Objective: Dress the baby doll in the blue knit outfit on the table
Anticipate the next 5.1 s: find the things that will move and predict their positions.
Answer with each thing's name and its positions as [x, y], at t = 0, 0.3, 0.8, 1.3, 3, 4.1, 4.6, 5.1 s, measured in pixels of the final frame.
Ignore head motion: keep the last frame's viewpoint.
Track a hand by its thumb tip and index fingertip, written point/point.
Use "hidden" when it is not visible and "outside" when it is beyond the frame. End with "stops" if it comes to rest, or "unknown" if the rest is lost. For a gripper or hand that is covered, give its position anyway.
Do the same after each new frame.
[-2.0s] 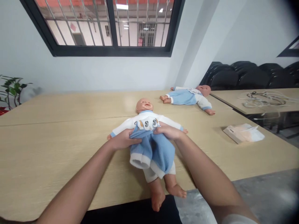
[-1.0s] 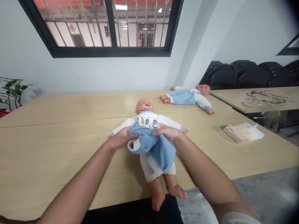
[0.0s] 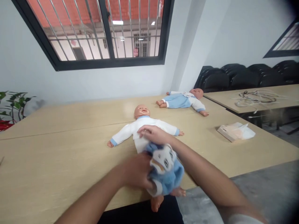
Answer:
blue knit overalls: [166, 169] [176, 193] [156, 166] [134, 157] [138, 150] [156, 131] [157, 137] [158, 135]
baby doll in white top: [146, 132] [148, 134] [149, 127] stops
left hand: [156, 187]/[165, 174] [161, 220]/[168, 197] [138, 179]/[142, 170] [122, 149]/[114, 143] [124, 147]/[118, 140] [130, 164]/[122, 159] [138, 167]/[134, 173] [154, 117]/[153, 116]
right hand: [141, 131]/[137, 133] [147, 156]/[138, 159] [143, 134]/[137, 119] [147, 139]/[139, 131] [144, 143]/[138, 139] [165, 113]/[162, 114] [163, 115]/[158, 116] [168, 116]/[167, 120]

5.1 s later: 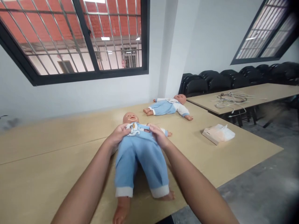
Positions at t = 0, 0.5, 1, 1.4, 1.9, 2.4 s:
blue knit overalls: [140, 149] [138, 159] [136, 150] [132, 150] [136, 151] [135, 152]
left hand: [133, 130]/[135, 128] [139, 146]/[141, 139] [135, 134]/[140, 131] [134, 132]/[138, 131] [135, 133]/[142, 132] [139, 141]/[143, 134]
right hand: [148, 127]/[149, 131] [142, 129]/[139, 130] [140, 131]/[138, 130] [139, 141]/[133, 138] [142, 129]/[140, 129] [141, 132]/[139, 131]

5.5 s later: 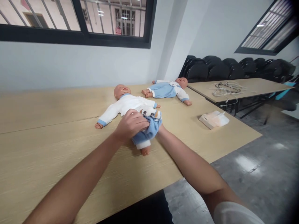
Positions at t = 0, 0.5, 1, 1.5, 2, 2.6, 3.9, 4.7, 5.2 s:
blue knit overalls: [149, 129] [147, 126] [149, 125] [146, 120] [149, 123] [152, 128] [147, 128] [143, 125] [142, 131]
baby doll in white top: [132, 107] [131, 107] [131, 108] [131, 108] [139, 114] [142, 114] [138, 114] [130, 120] [129, 126]
left hand: [149, 124]/[148, 126] [145, 119]/[147, 115] [146, 123]/[148, 114] [140, 114]/[135, 112] [167, 142]/[166, 135] [144, 117]/[140, 114] [132, 126]/[131, 126] [124, 125]/[125, 124] [125, 131]/[123, 129]

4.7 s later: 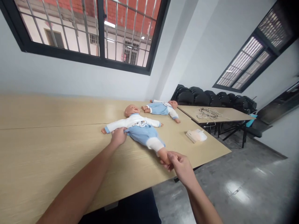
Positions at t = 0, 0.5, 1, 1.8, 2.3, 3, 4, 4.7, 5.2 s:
blue knit overalls: [143, 133] [143, 138] [144, 141] [140, 143] [134, 140] [132, 140] [140, 140] [131, 143] [133, 144]
baby doll in white top: [139, 126] [139, 129] [140, 133] [139, 132] [140, 133] [141, 134] [139, 130] [138, 128] [136, 131]
left hand: [127, 132]/[128, 131] [129, 136]/[127, 135] [156, 166]/[157, 169] [138, 174]/[135, 175] [114, 159]/[107, 159] [131, 172]/[124, 172] [129, 140]/[129, 138] [125, 133]/[123, 130] [125, 138]/[125, 137]
right hand: [167, 152]/[162, 158] [139, 180]/[144, 190] unknown

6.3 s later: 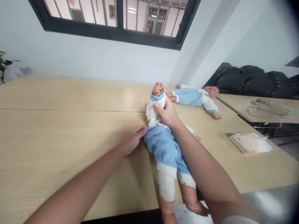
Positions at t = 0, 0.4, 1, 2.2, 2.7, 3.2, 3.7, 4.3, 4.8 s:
blue knit overalls: [164, 144] [165, 149] [166, 149] [164, 150] [161, 152] [157, 150] [157, 149] [159, 147] [160, 147]
baby doll in white top: [160, 126] [160, 128] [161, 129] [159, 131] [159, 132] [157, 131] stops
left hand: [148, 128]/[148, 133] [143, 129]/[141, 124] [144, 127]/[142, 126] [138, 128]/[141, 126] [135, 126]/[137, 124] [132, 120]/[131, 120] [133, 122]/[132, 120] [144, 130]/[142, 121] [145, 131]/[146, 125]
right hand: [154, 104]/[153, 94] [155, 110]/[151, 99] [152, 110]/[153, 93] [158, 120]/[144, 121] [149, 132]/[139, 120] [137, 126]/[138, 125] [140, 121]/[141, 124] [142, 118]/[149, 126] [144, 114]/[150, 121]

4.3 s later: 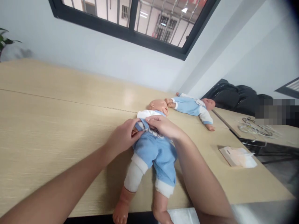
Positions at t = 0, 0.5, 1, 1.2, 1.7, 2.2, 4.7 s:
blue knit overalls: [156, 149] [155, 149] [156, 151] [155, 151] [156, 145] [154, 143] hidden
baby doll in white top: [156, 134] [155, 133] [156, 133] [155, 131] [151, 129] [152, 127] [155, 133]
left hand: [142, 131]/[142, 122] [144, 131]/[146, 125] [144, 132]/[145, 127] [145, 132]/[146, 127] [134, 126]/[138, 122] [137, 124]/[135, 121] [126, 130]/[125, 131]
right hand: [143, 118]/[148, 127] [145, 114]/[150, 122] [139, 119]/[145, 120] [139, 121]/[146, 122] [146, 109]/[149, 112] [139, 113]/[144, 115] unknown

